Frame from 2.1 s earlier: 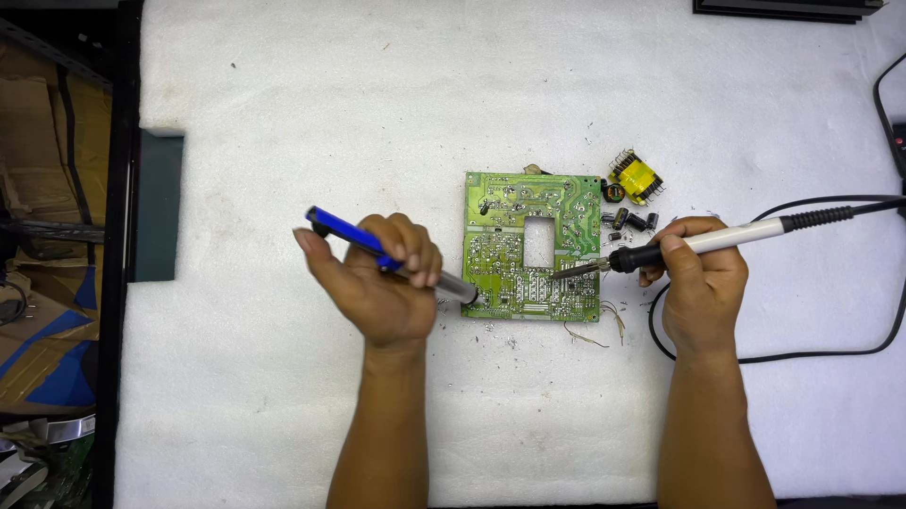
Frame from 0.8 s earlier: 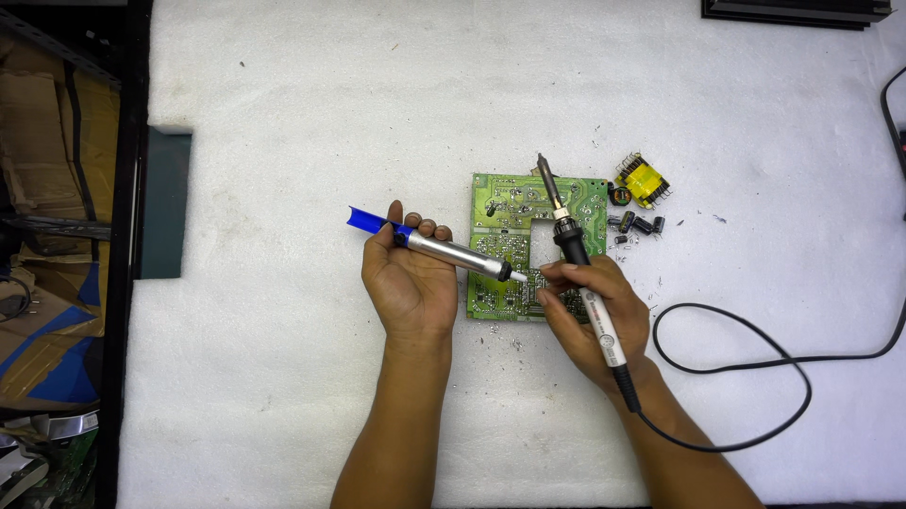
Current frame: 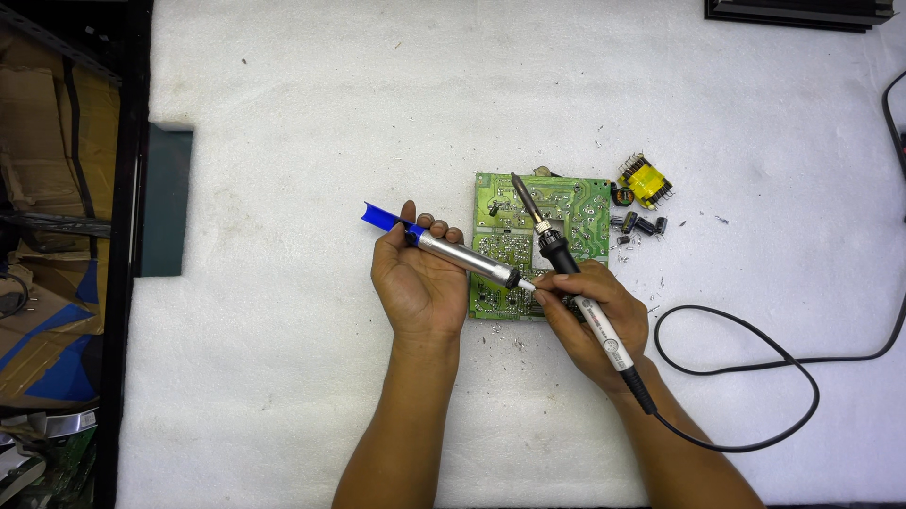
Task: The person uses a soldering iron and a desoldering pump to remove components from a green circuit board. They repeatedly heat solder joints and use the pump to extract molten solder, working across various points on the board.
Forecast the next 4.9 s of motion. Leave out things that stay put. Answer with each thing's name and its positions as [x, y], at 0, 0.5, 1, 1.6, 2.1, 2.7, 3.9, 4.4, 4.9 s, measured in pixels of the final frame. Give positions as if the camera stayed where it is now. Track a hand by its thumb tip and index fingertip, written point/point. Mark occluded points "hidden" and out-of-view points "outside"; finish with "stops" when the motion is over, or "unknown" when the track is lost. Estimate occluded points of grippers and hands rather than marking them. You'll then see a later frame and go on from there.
blue and silver desoldering pump: [443, 250] [451, 251] [452, 251] [443, 232] [455, 244] [463, 247] [493, 254] [507, 253] [405, 248]
white and black soldering iron: [582, 294] [594, 285] [585, 273] [744, 244] [669, 245] [666, 243] [711, 237] [707, 234] [687, 234]
left hand: [403, 227]/[411, 209] [407, 231]/[415, 213] [411, 233]/[414, 217] [410, 215]/[412, 188] [406, 227]/[453, 201] [412, 230]/[464, 213] [502, 248]/[511, 225] [515, 248]/[521, 220] [366, 211]/[377, 186]
right hand: [539, 291]/[556, 280] [553, 275]/[576, 270] [557, 267]/[570, 259] [750, 237]/[718, 228] [650, 236]/[632, 247] [636, 237]/[631, 245] [688, 226]/[681, 233] [688, 221]/[675, 232] [667, 222]/[654, 232]

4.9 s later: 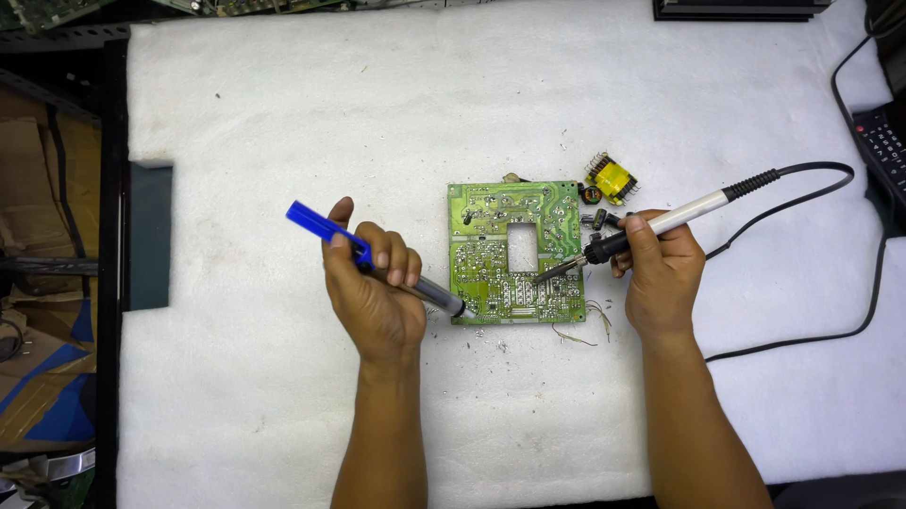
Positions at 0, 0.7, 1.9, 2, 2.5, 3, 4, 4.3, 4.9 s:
blue and silver desoldering pump: [379, 263] [419, 257] [429, 253] [430, 253] [434, 252] [466, 258] [407, 263] [414, 264] [426, 245]
white and black soldering iron: [653, 228] [631, 233] [615, 230] [615, 231] [620, 240] [692, 227] [671, 226] [652, 232] [650, 237]
left hand: [338, 231]/[348, 206] [390, 230]/[401, 207] [418, 235]/[412, 212] [423, 238]/[411, 213] [436, 238]/[419, 212] [478, 250]/[470, 220] [357, 234]/[377, 215] [366, 236]/[382, 218] [416, 230]/[397, 210]
right hand: [633, 217]/[622, 228] [613, 229]/[608, 237] [582, 227]/[586, 233] [583, 228]/[586, 232] [588, 240]/[589, 238] [670, 217]/[662, 223] [665, 213]/[649, 225] [638, 222]/[622, 232] [631, 225]/[618, 234]

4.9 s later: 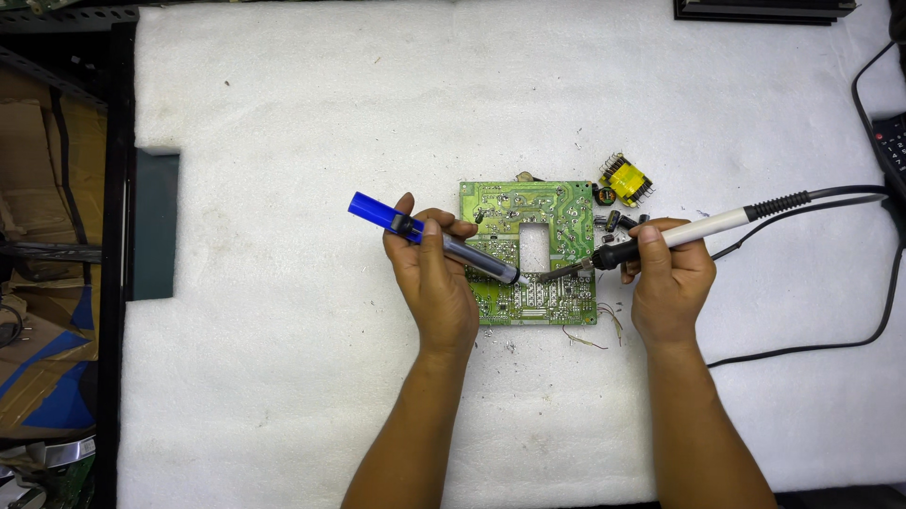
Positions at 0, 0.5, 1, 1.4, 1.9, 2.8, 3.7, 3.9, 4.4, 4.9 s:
blue and silver desoldering pump: [439, 240] [444, 242] [447, 244] [448, 243] [449, 243] [371, 270] [428, 238] [438, 238] stops
white and black soldering iron: [667, 239] [657, 239] [652, 233] [637, 220] [635, 220] [680, 233] [684, 255] [679, 267] [658, 277] [655, 280]
left hand: [430, 226]/[410, 204] [442, 228]/[421, 202] [446, 228]/[425, 202] [451, 229]/[427, 204] [452, 231]/[428, 203] [282, 250]/[374, 272] [419, 221]/[405, 198] [431, 220]/[415, 198] stops
right hand: [648, 226]/[633, 236] [635, 230]/[623, 239] [620, 229]/[620, 237] [615, 216]/[617, 226] [615, 216]/[616, 223] [660, 222]/[648, 234] [651, 244]/[648, 250] [647, 251]/[645, 260] [622, 260]/[625, 267] [617, 264]/[620, 268]

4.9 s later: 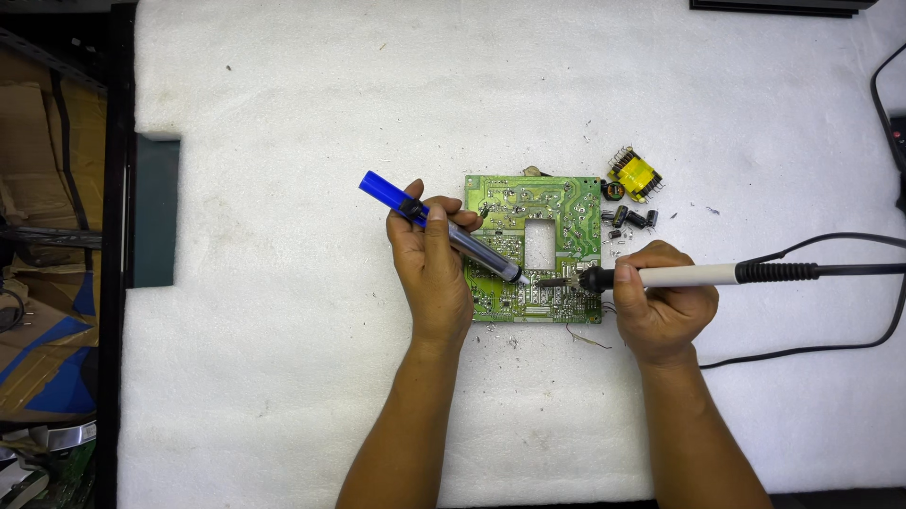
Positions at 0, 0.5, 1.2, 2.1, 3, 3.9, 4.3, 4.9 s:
blue and silver desoldering pump: [444, 232] [447, 230] [452, 233] [412, 238] [396, 239] [424, 225] [409, 229] [428, 232]
white and black soldering iron: [661, 277] [650, 296] [626, 321] [729, 257] [731, 239] [735, 238] [655, 247] [647, 249]
left hand: [436, 209]/[420, 189] [440, 212]/[424, 190] [447, 216]/[430, 192] [361, 227]/[406, 204] [355, 219]/[362, 185] [409, 205]/[396, 171] [397, 202]/[396, 178] [421, 204]/[420, 185]
right hand: [623, 260]/[626, 264] [597, 272]/[607, 278] [574, 286]/[588, 302] [700, 241]/[685, 245] [711, 224]/[703, 238] [715, 223]/[701, 235] [631, 236]/[626, 239] [624, 238]/[619, 245]

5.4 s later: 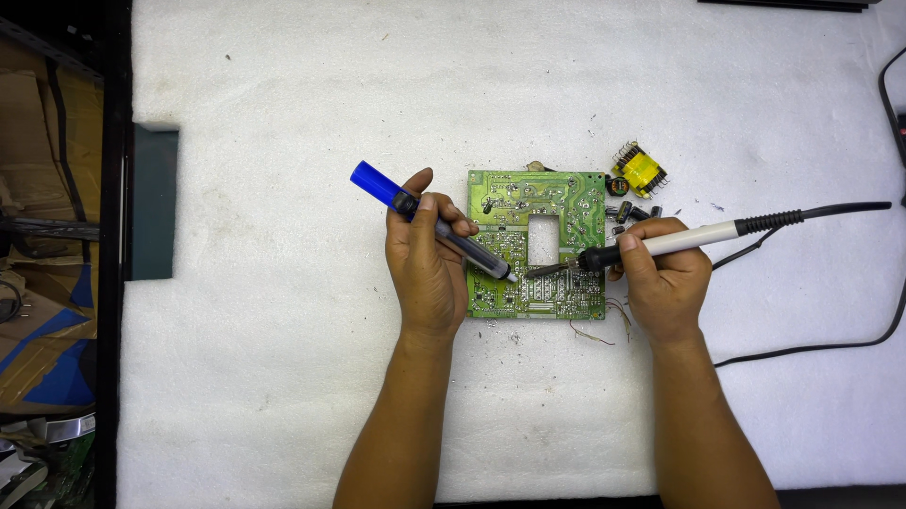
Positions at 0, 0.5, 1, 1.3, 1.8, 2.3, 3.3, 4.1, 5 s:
blue and silver desoldering pump: [433, 225] [435, 226] [436, 225] [438, 227] [463, 230] [351, 242] [410, 226] [447, 219] [454, 214]
white and black soldering iron: [655, 246] [650, 247] [648, 255] [651, 265] [716, 243] [714, 240] [706, 238] [724, 237] [753, 237]
left hand: [429, 198]/[427, 178] [439, 204]/[428, 179] [443, 205]/[430, 181] [446, 210]/[430, 182] [474, 217]/[470, 190] [296, 206]/[345, 188] [402, 208]/[400, 176] [453, 209]/[437, 169] [458, 204]/[441, 161]
right hand: [633, 235]/[630, 244] [613, 238]/[618, 242] [609, 250]/[609, 251] [614, 261]/[611, 257] [682, 231]/[678, 236] [684, 227]/[675, 235] [678, 227]/[671, 235] [695, 225]/[695, 235] [722, 223]/[720, 233]

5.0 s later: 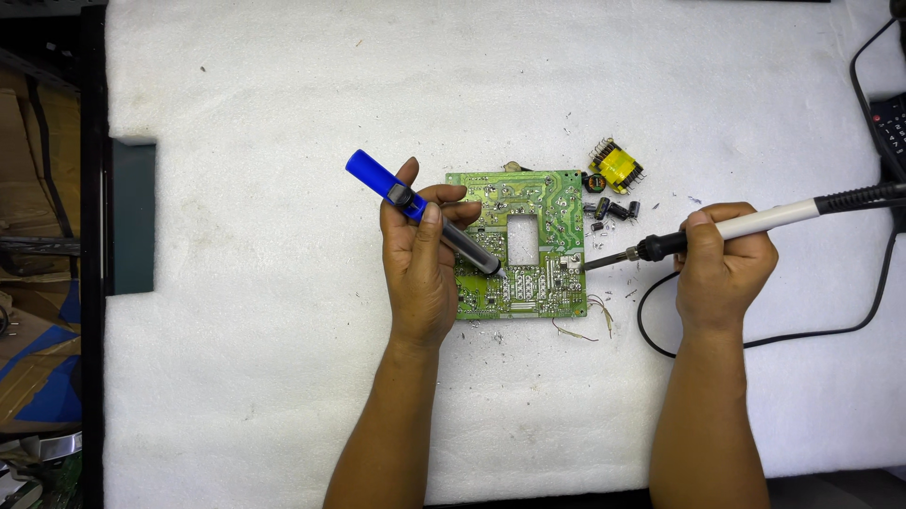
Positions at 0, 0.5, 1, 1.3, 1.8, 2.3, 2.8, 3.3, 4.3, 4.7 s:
blue and silver desoldering pump: [428, 218] [445, 226] [493, 234] [518, 219] [526, 222] [514, 221] [346, 235] [433, 223] [497, 218] [502, 219]
white and black soldering iron: [726, 229] [720, 230] [716, 222] [702, 211] [702, 210] [742, 214] [739, 216] [727, 217] [717, 223] [716, 225]
left hand: [429, 208]/[413, 166] [446, 218]/[428, 176] [508, 232]/[484, 187] [531, 214]/[503, 172] [540, 218]/[515, 177] [528, 220]/[511, 183] [308, 214]/[319, 180] [403, 211]/[417, 179] [500, 217]/[485, 179] [508, 221]/[494, 179]
right hand: [696, 216]/[695, 226] [689, 219]/[689, 231] [678, 207]/[681, 224] [675, 196]/[675, 215] [674, 194]/[672, 213] [720, 190]/[715, 207] [718, 192]/[710, 212] [702, 196]/[696, 216] [684, 203]/[683, 220] [679, 206]/[680, 226]

